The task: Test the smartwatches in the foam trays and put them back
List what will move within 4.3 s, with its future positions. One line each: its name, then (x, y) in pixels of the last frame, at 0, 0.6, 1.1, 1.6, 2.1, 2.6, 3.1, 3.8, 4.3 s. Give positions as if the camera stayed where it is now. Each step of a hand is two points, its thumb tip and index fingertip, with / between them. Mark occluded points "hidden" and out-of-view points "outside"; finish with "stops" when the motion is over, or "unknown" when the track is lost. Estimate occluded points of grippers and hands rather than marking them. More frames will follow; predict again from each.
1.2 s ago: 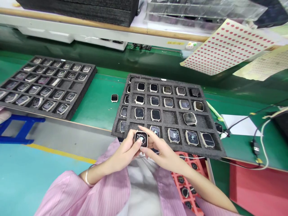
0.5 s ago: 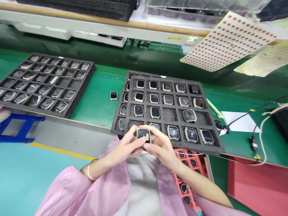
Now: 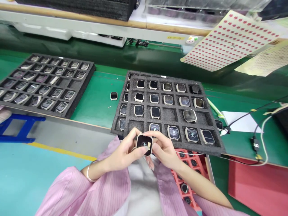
silver smartwatch with lit dial: (144, 145) (145, 143) (152, 131) (136, 135) (135, 132) (135, 130) (135, 130) (136, 130) (145, 125)
silver smartwatch with lit dial: (154, 128) (154, 128) (154, 128) (154, 128) (154, 128) (154, 128) (154, 128) (152, 132) (171, 129)
black charging dock with white cable: hidden hidden (141, 150) (141, 172) (158, 149) (243, 134) (228, 123) stops
silver smartwatch with dark screen: (190, 116) (190, 116) (190, 116) (190, 116) (190, 116) (190, 116) (187, 116) (198, 117) (198, 117)
left hand: (146, 149)/(142, 143) (149, 150)/(142, 143) (146, 162)/(148, 147) (141, 187)/(143, 181) (160, 168)/(155, 144) (130, 121)/(124, 109) (122, 87)/(120, 81) (136, 127)/(136, 118) (151, 126)/(146, 126)
right hand: (151, 144)/(143, 135) (150, 157)/(144, 131) (147, 137)/(146, 125) (136, 142)/(138, 130) (202, 185)/(186, 180) (246, 128)/(248, 125) (188, 119)/(187, 112) (151, 132)/(151, 126) (170, 128)/(168, 126)

